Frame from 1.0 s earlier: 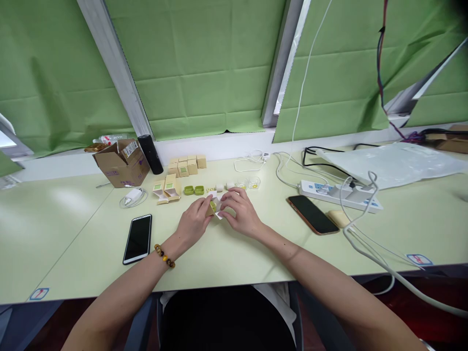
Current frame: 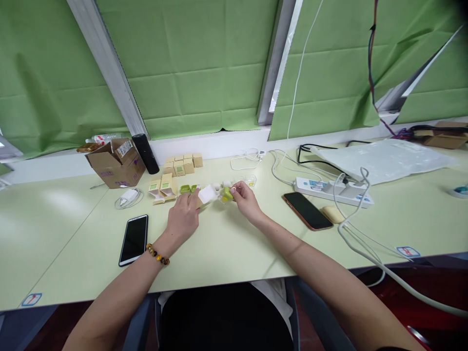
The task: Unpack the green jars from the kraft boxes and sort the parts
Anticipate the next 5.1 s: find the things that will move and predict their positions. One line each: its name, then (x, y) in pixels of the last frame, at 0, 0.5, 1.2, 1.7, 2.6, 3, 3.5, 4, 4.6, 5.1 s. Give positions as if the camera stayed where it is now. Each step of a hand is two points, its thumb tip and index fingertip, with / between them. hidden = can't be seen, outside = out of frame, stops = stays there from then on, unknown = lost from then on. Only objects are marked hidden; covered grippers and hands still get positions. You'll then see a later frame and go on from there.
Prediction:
small kraft box with green label: (200, 198) (197, 194) (207, 195) (215, 190) (211, 194) (212, 193) (211, 194) (213, 194) (212, 197) (214, 200)
green jar lid: (228, 194) (224, 203) hidden hidden hidden hidden hidden hidden hidden hidden
small clear jar: (224, 197) (222, 207) hidden hidden hidden hidden hidden hidden hidden hidden
left hand: (196, 207)/(198, 190) (197, 196)/(191, 185) (193, 194)/(200, 195) (208, 210)/(200, 186) (210, 210)/(199, 191) (209, 210)/(199, 191) (209, 211)/(200, 193) (209, 209)/(199, 192) (214, 214)/(202, 193) (209, 205)/(197, 196)
right hand: (228, 189)/(232, 192) (225, 199)/(227, 201) (213, 199)/(208, 197) (219, 194)/(218, 189) (215, 197)/(218, 194) (214, 198)/(218, 194) (212, 202)/(213, 194) (218, 193)/(218, 194) (215, 197)/(214, 192) (214, 199)/(215, 197)

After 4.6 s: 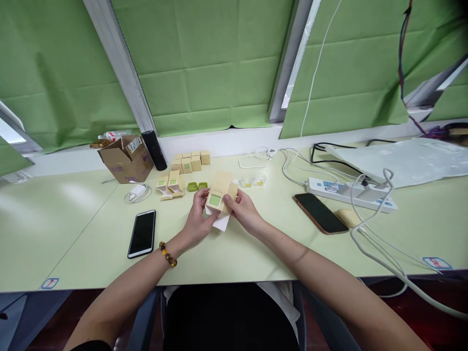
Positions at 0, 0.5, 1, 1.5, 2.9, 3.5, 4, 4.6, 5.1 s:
small kraft box with green label: (220, 195) (222, 198) (180, 204) (176, 208) stops
green jar lid: hidden hidden (231, 201) (231, 201) (222, 209) (226, 196) (225, 201) (208, 190) (208, 190)
small clear jar: hidden hidden (231, 208) (231, 208) (221, 214) (222, 209) (225, 213) (244, 190) (245, 178)
left hand: (221, 212)/(210, 191) (216, 202)/(205, 193) (176, 204)/(169, 197) (170, 206)/(168, 199) (224, 218)/(223, 205) (225, 216)/(222, 208) (224, 204)/(223, 193) (211, 191)/(204, 185) (211, 191)/(204, 185)
right hand: (223, 195)/(221, 190) (222, 197)/(223, 195) (229, 190)/(231, 183) (235, 191)/(234, 185) (225, 206)/(223, 209) (230, 193)/(231, 196) (228, 193)/(229, 195) (250, 196)/(245, 200) (253, 186)/(248, 185)

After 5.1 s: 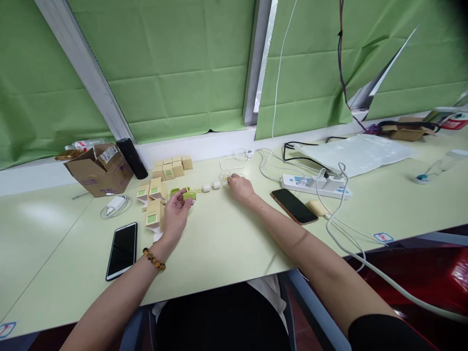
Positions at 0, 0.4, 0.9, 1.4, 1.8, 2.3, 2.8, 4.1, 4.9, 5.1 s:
green jar lid: (189, 196) (189, 196) (190, 196) (190, 196) (193, 199) (199, 200) (198, 205) (195, 201) stops
small clear jar: (226, 180) (226, 178) (235, 174) stops
white jar insert: hidden hidden hidden hidden hidden (205, 202) (204, 207) (207, 182) (215, 177) (215, 178)
left hand: (193, 196)/(186, 191) (193, 197)/(186, 191) (192, 196)/(186, 191) (193, 197)/(187, 193) (191, 196)/(193, 203) (200, 204)/(196, 192) (203, 210)/(203, 201) (198, 206)/(195, 196) stops
right hand: (235, 187)/(230, 187) (236, 187)/(229, 184) (244, 180)/(239, 179) (242, 172)/(234, 168) (199, 208)/(193, 200) (207, 206)/(203, 198) (206, 210)/(200, 202) (205, 186)/(203, 180) (214, 179)/(212, 176) (216, 173)/(213, 172)

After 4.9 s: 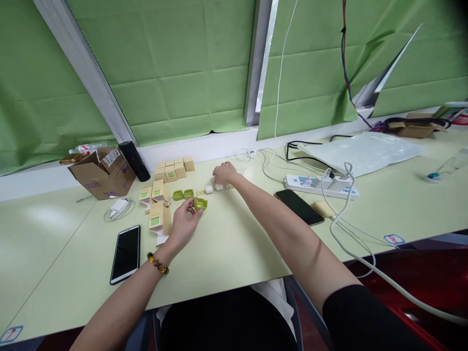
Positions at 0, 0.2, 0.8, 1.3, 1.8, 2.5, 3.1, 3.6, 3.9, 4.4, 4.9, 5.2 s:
green jar lid: (200, 203) (200, 203) (204, 204) (208, 208) (208, 210) (207, 211) (206, 213) (203, 211) (200, 213) (198, 218) (184, 181) (186, 180)
small yellowish lid fitting: hidden hidden hidden hidden hidden (206, 211) (206, 213) (206, 209) (207, 186) (199, 186) stops
left hand: (202, 209)/(198, 198) (201, 210)/(198, 198) (204, 210)/(201, 196) (204, 207)/(202, 208) (204, 210)/(200, 212) (201, 213)/(200, 198) (209, 220)/(208, 207) (206, 218)/(205, 209) (202, 219)/(200, 209) (199, 224)/(197, 214) (186, 189)/(186, 182) (187, 186)/(187, 181)
right hand: (216, 181)/(215, 177) (218, 174)/(215, 173) (204, 216)/(202, 195) (207, 217)/(204, 202) (207, 218)/(203, 204) (207, 217)/(204, 204) (212, 213)/(205, 216) (211, 209)/(207, 211) (207, 185)/(205, 186) (202, 185)/(200, 181) (212, 193)/(210, 196) (209, 235)/(209, 237)

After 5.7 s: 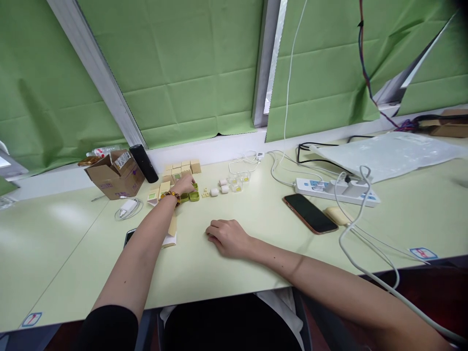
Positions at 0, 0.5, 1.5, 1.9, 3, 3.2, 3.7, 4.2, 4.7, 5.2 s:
small kraft box with green label: (195, 166) (195, 166) (195, 166) (195, 170) (215, 224) (214, 222) (216, 219) (211, 218) (213, 217) (210, 220)
left hand: (196, 192)/(196, 185) (192, 183)/(189, 181) (195, 172)/(193, 162) (197, 174)/(197, 164) (209, 229)/(220, 215) (204, 234)/(216, 209) (195, 227)/(204, 204) (200, 224)/(204, 204) (217, 227)/(211, 214) (210, 227)/(210, 217)
right hand: (212, 237)/(210, 237) (213, 238)/(211, 237) (213, 240)/(209, 238) (214, 241)/(211, 240) (231, 217)/(235, 217) (221, 235)/(234, 231) (228, 225)/(239, 226) (224, 217)/(224, 208) (221, 225)/(212, 208) (216, 219)/(206, 200)

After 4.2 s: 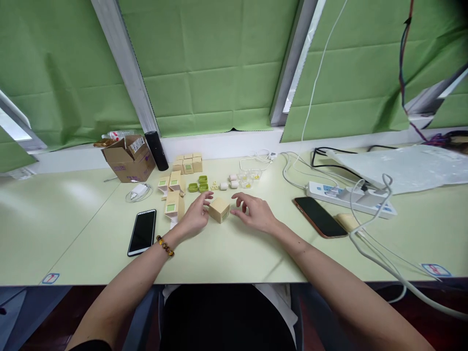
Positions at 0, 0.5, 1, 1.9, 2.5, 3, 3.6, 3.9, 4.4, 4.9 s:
small kraft box with green label: (219, 210) (222, 209) (219, 211) (220, 209) (221, 205) (218, 205) (218, 205) (219, 206) (218, 206) (208, 194)
clear jar with green lid: hidden hidden hidden hidden hidden hidden (219, 205) (222, 205) (224, 204) (233, 196)
left hand: (207, 214)/(213, 195) (225, 218)/(220, 206) (218, 218)/(219, 208) (218, 216)/(219, 208) (219, 215)/(218, 202) (217, 213)/(220, 199) (216, 213)/(220, 196) (216, 213)/(223, 198) (212, 213)/(221, 196) (205, 202)/(206, 185)
right hand: (233, 210)/(233, 201) (229, 217)/(222, 200) (225, 210)/(217, 191) (226, 214)/(221, 190) (235, 197)/(230, 184) (238, 204)/(223, 201) (228, 206)/(225, 206) (227, 209)/(224, 206) (225, 203)/(226, 205) (234, 191)/(239, 194)

